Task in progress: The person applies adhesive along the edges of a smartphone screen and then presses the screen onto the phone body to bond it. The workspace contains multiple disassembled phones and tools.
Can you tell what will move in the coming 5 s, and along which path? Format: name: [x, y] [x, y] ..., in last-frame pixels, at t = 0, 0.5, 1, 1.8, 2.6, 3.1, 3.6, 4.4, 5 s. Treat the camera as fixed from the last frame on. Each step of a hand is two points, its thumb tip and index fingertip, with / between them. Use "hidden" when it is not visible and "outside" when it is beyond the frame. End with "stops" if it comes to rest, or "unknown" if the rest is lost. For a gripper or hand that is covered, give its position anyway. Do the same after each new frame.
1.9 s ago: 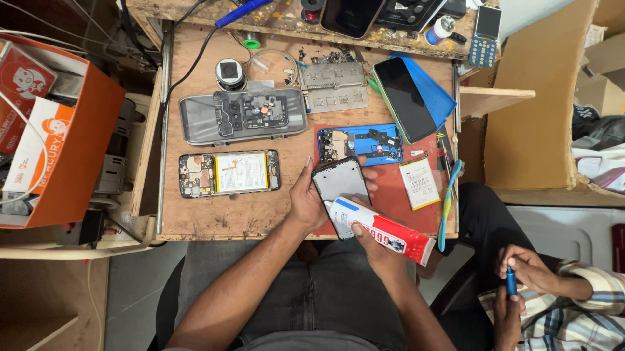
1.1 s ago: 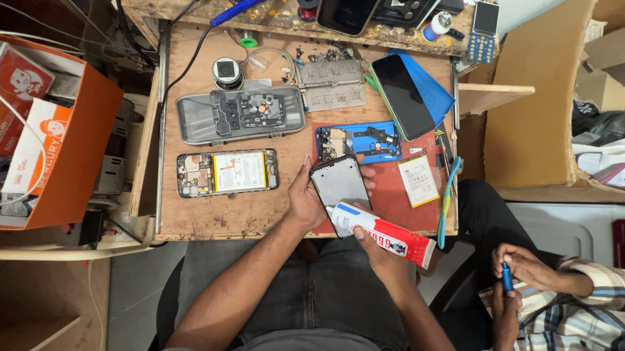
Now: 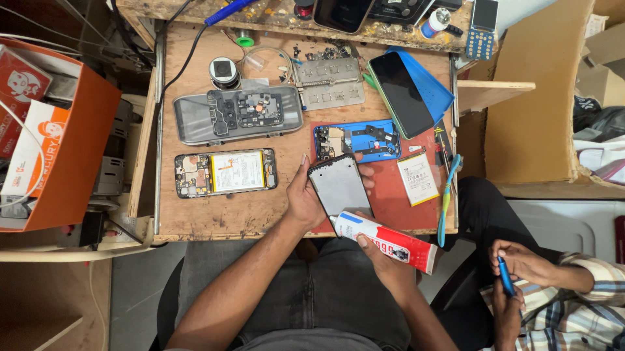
red and white adhesive tube: [386, 241] [387, 247] [391, 253] [394, 261] [397, 263] [395, 263] [395, 263] [400, 265] [469, 252]
left hand: [303, 155]/[360, 156] [303, 156]/[359, 157] [302, 156]/[359, 156] [301, 155]/[358, 155] [302, 154]/[359, 154] [302, 155]/[359, 155] [302, 156]/[358, 155] [302, 155]/[359, 154] [288, 160]/[347, 149]
right hand: [359, 237]/[360, 218] [362, 243]/[362, 224] [366, 249]/[364, 232] [370, 258]/[370, 241] [373, 258]/[376, 240] [371, 259]/[373, 242] [369, 258]/[371, 241] [376, 262]/[377, 243] [477, 262]/[467, 213]

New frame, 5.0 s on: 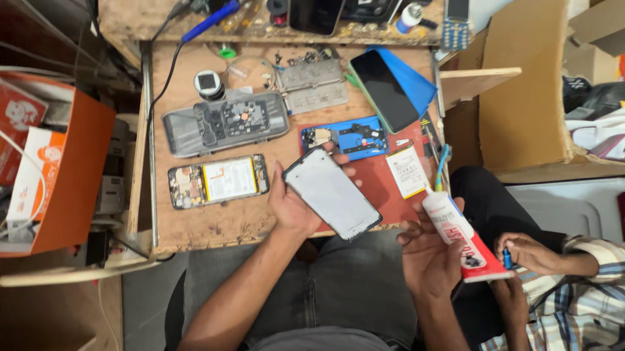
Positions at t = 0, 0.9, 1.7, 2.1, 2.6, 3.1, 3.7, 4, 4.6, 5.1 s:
smartphone screen with gray backing: [331, 193] [374, 237] [350, 242] [330, 186] [324, 186] [323, 188] [322, 188] [323, 187] [325, 190] [330, 190]
red and white adhesive tube: [459, 237] [443, 203] [436, 160] [499, 207] [483, 210] [475, 218] [485, 214] [486, 216] [479, 228] [395, 205]
left hand: [273, 161]/[330, 146] [321, 186]/[381, 208] [355, 231]/[368, 242] [291, 169]/[347, 155] [279, 162]/[334, 146] [276, 161]/[332, 146] [277, 161]/[333, 146] [278, 161]/[334, 146] [282, 160]/[338, 150] [290, 163]/[335, 153]
right hand: [466, 245]/[455, 199] [400, 226]/[447, 166] [453, 166]/[435, 156] [475, 200]/[496, 190] [451, 208]/[481, 207] [443, 207]/[471, 203] [456, 206]/[480, 203] [458, 208]/[485, 201] [454, 210]/[456, 204] [395, 201]/[385, 180]

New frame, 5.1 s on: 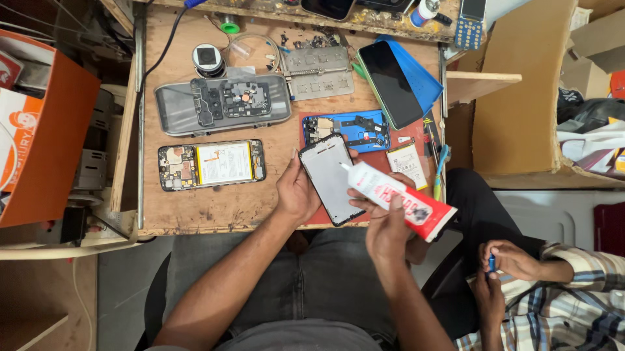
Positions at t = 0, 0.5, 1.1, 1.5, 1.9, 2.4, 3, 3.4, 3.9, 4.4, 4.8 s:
red and white adhesive tube: [398, 200] [377, 196] [375, 192] [375, 192] [374, 192] [371, 195] [372, 194] [366, 196] stops
right hand: [400, 195]/[389, 173] [365, 190]/[373, 167] [362, 186]/[369, 164] [361, 187]/[368, 163] [361, 187]/[368, 165] [355, 188]/[367, 167] [353, 188]/[367, 166] [349, 189]/[364, 167] stops

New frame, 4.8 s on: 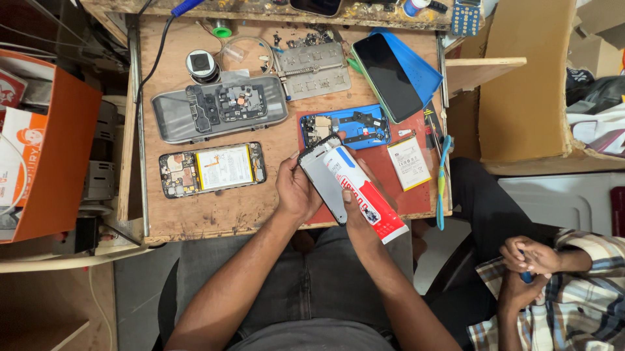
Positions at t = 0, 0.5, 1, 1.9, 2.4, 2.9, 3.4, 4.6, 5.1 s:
red and white adhesive tube: [363, 194] [362, 194] [360, 195] [360, 196] [356, 199] [355, 201] [353, 202] [349, 202] [346, 204]
right hand: [344, 189]/[361, 163] [340, 192]/[359, 164] [341, 191]/[359, 163] [341, 192]/[358, 165] [337, 194]/[357, 165] [335, 197]/[354, 167] [332, 199]/[352, 169] [328, 200]/[348, 173] [326, 202]/[346, 175]

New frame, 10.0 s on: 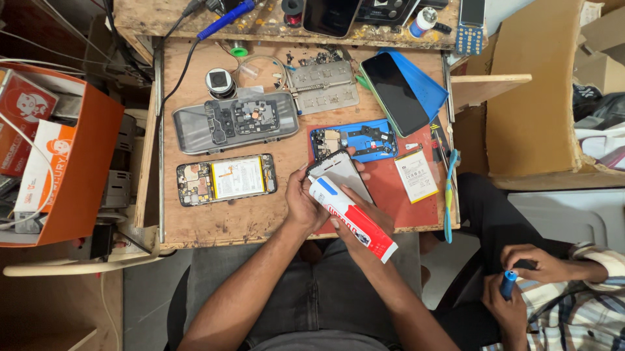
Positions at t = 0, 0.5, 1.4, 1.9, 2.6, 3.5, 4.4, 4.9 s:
red and white adhesive tube: [353, 218] [356, 218] [362, 213] [367, 210] [370, 213] [375, 221] [381, 226] [383, 229]
right hand: [332, 216]/[344, 192] [332, 215]/[346, 188] [344, 208]/[350, 184] [347, 208]/[349, 185] [350, 210]/[352, 188] [358, 218]/[359, 201] [364, 225]/[363, 208] [364, 228]/[362, 209]

